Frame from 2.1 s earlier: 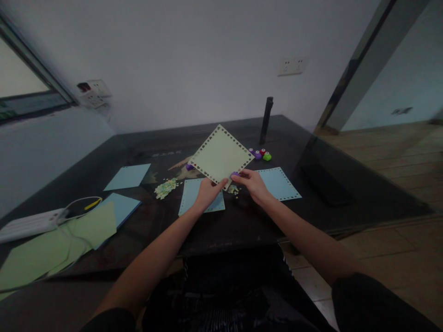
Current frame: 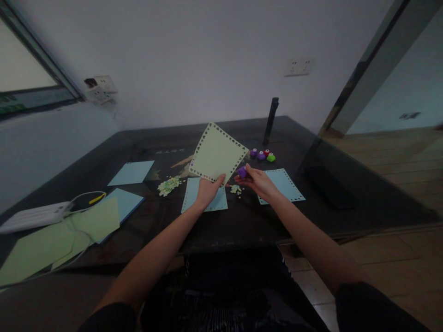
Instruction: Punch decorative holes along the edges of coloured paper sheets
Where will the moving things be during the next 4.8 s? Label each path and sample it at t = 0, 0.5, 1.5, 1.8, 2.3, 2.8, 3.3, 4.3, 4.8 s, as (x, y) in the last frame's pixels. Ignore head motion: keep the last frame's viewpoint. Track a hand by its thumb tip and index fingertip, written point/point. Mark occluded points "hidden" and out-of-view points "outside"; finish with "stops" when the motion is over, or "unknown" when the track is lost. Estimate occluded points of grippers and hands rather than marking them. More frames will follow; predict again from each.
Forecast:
green paper sheet with punched border: (217, 154) (217, 154) (214, 155) (215, 158) (217, 158) (223, 160) (227, 161) (245, 166) (279, 176)
purple craft punch: (242, 172) (243, 174) (245, 173) (247, 170) (259, 155) (258, 158) stops
left hand: (224, 175)/(224, 174) (224, 175)/(223, 174) (224, 175)/(223, 173) (224, 176)/(224, 174) (226, 177)/(226, 178) (226, 180)/(226, 181) (228, 180)/(227, 179) (227, 174)/(222, 168) (257, 183)/(258, 180)
right hand: (245, 163)/(240, 174) (242, 167)/(243, 179) (239, 176)/(239, 171) (241, 173)/(243, 166) (255, 159)/(255, 158) (254, 161)/(255, 158) (259, 158)/(259, 154) (259, 162)/(261, 162) (291, 173)/(292, 168)

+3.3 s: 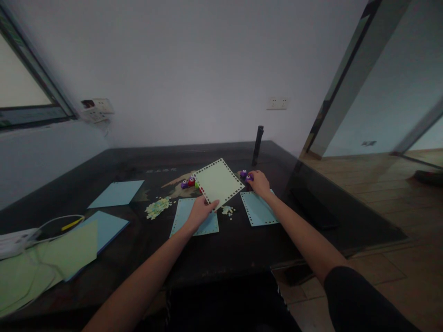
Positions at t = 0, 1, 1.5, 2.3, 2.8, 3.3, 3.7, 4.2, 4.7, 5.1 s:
green paper sheet with punched border: (219, 183) (236, 187) (268, 197) (266, 205) stops
left hand: (219, 201)/(218, 200) (218, 195)/(213, 189) (247, 203)/(248, 201) (247, 209)/(249, 208) (247, 209)/(249, 208) (237, 204)/(241, 202) (188, 200)/(192, 196) (195, 208)/(193, 198) (195, 209)/(194, 197) (193, 205)/(192, 196)
right hand: (248, 179)/(248, 175) (249, 183)/(250, 183) (277, 193)/(278, 189) (276, 202)/(277, 199) (278, 202)/(277, 194) (273, 198)/(272, 197) (225, 198)/(224, 198) (208, 206)/(210, 198) (210, 204)/(209, 196) (211, 201)/(211, 197)

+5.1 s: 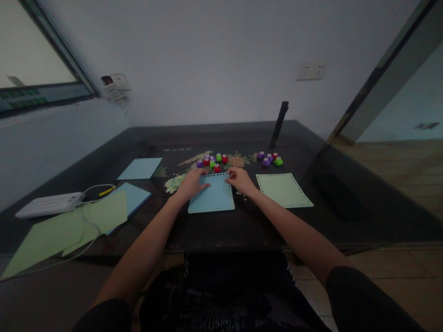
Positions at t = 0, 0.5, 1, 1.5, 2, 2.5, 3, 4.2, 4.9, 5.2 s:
blue paper sheet with punched border: (213, 192) (221, 173) (220, 165) (219, 163) (221, 163) (236, 151) (254, 159) (258, 158) (262, 154) (263, 153)
red craft punch: (206, 161) (206, 161) (206, 161) (206, 161) (206, 161) (206, 161) (206, 161) (204, 157) (237, 177) (236, 176)
left hand: (208, 184)/(207, 175) (208, 174)/(209, 174) (207, 171)/(208, 172) (206, 170)/(207, 171) (207, 171)/(208, 173) (198, 167)/(197, 162) (199, 164)/(198, 157) (207, 160)/(203, 155) (237, 173)/(238, 174) (239, 175)/(239, 174)
right hand: (226, 181)/(226, 177) (237, 164)/(241, 163) (232, 170)/(232, 170) (231, 171)/(232, 172) (230, 174)/(231, 175) (241, 164)/(241, 165) (257, 172)/(256, 171) (258, 172)/(257, 170) (261, 168)/(261, 165) (262, 168)/(261, 165)

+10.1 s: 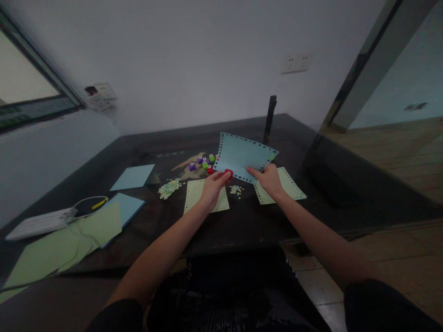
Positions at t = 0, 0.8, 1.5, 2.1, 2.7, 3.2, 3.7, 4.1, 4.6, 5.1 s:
blue paper sheet with punched border: (244, 157) (244, 158) (244, 159) (245, 155) (247, 156) (252, 150) (254, 148) (254, 148) (275, 132) (306, 142)
red craft punch: (228, 173) (228, 173) (229, 175) (229, 174) (231, 175) (230, 175) (232, 182) (234, 184) (233, 178) (236, 167)
left hand: (230, 174)/(231, 173) (232, 174)/(231, 173) (231, 173)/(231, 174) (232, 173)/(231, 173) (232, 174)/(232, 174) (232, 174)/(232, 171) (237, 183)/(238, 179) (235, 180)/(238, 185) (234, 176)/(236, 173) (244, 169)/(241, 166)
right hand: (247, 169)/(247, 168) (247, 169)/(247, 168) (246, 170)/(247, 168) (247, 170)/(248, 166) (249, 169)/(250, 165) (252, 164)/(256, 160) (254, 163)/(257, 159) (254, 164)/(257, 160) (274, 149)/(270, 148) (304, 158)/(305, 155)

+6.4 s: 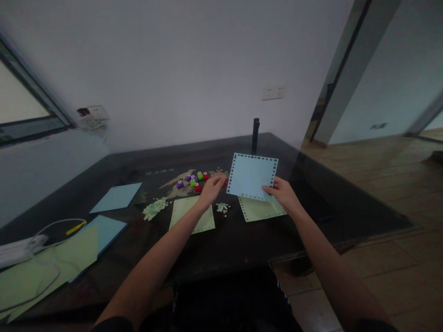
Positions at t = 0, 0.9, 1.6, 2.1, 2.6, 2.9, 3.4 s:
blue paper sheet with punched border: (253, 176) (258, 190) (261, 199) (261, 201) (261, 203) stops
left hand: (226, 179)/(229, 181) (241, 202)/(240, 201) (245, 210)/(247, 209) (245, 209)/(247, 209) (244, 210)/(247, 209) (244, 209)/(247, 209) (214, 198)/(218, 197)
right hand: (261, 188)/(262, 180) (272, 188)/(273, 184) (275, 195)/(275, 193) (275, 197)/(276, 195) (276, 198)/(276, 193) (275, 197)/(275, 195) (257, 190)/(256, 189)

